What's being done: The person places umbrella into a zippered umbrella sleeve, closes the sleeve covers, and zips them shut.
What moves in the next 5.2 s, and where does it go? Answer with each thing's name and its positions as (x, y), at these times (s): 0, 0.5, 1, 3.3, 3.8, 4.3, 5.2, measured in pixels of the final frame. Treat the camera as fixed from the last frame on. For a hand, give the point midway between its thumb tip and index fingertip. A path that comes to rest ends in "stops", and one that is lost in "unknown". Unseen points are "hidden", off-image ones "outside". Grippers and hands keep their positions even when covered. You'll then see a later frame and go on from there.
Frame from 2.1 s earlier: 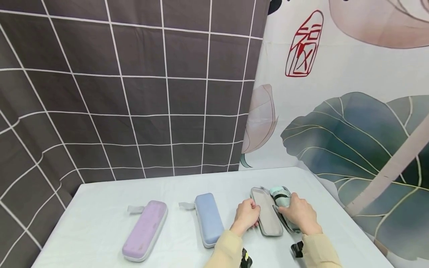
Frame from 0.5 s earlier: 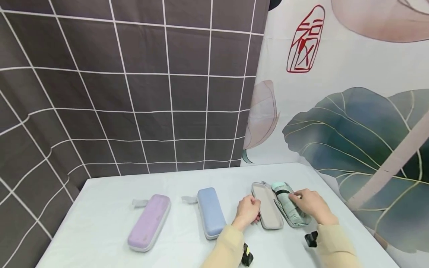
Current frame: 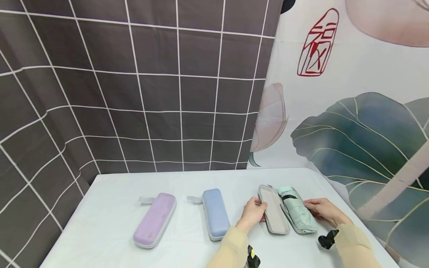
light green zippered umbrella case: (284, 210) (284, 211) (283, 211) (297, 209) stops
left hand: (269, 204) (268, 204) (267, 203) (305, 207) (308, 208) (308, 209) (284, 204)

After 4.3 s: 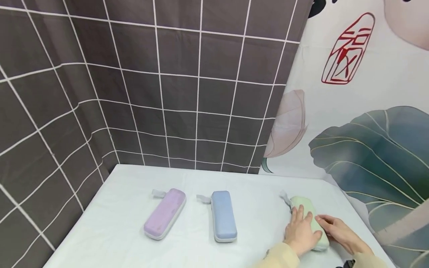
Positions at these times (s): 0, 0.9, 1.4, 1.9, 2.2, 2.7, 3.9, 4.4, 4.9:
light green zippered umbrella case: (308, 223) (308, 223) (307, 223) (300, 223) (294, 221) (290, 216) (287, 216) stops
left hand: (320, 224) (294, 215) (293, 219) (288, 224) (278, 224) (264, 216) stops

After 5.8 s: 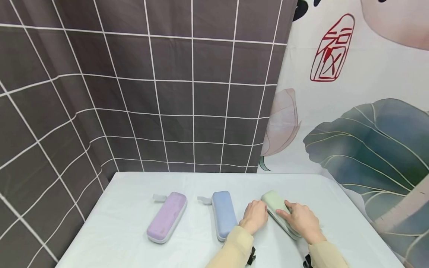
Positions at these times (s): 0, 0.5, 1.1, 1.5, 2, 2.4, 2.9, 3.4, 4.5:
left hand: (268, 214) (271, 217) (272, 217) (272, 217) (272, 218) (273, 222) (274, 226) (274, 226) (268, 223)
right hand: (285, 207) (285, 207) (285, 214) (284, 215) (282, 214) (282, 214) (282, 214) (288, 216) (287, 220)

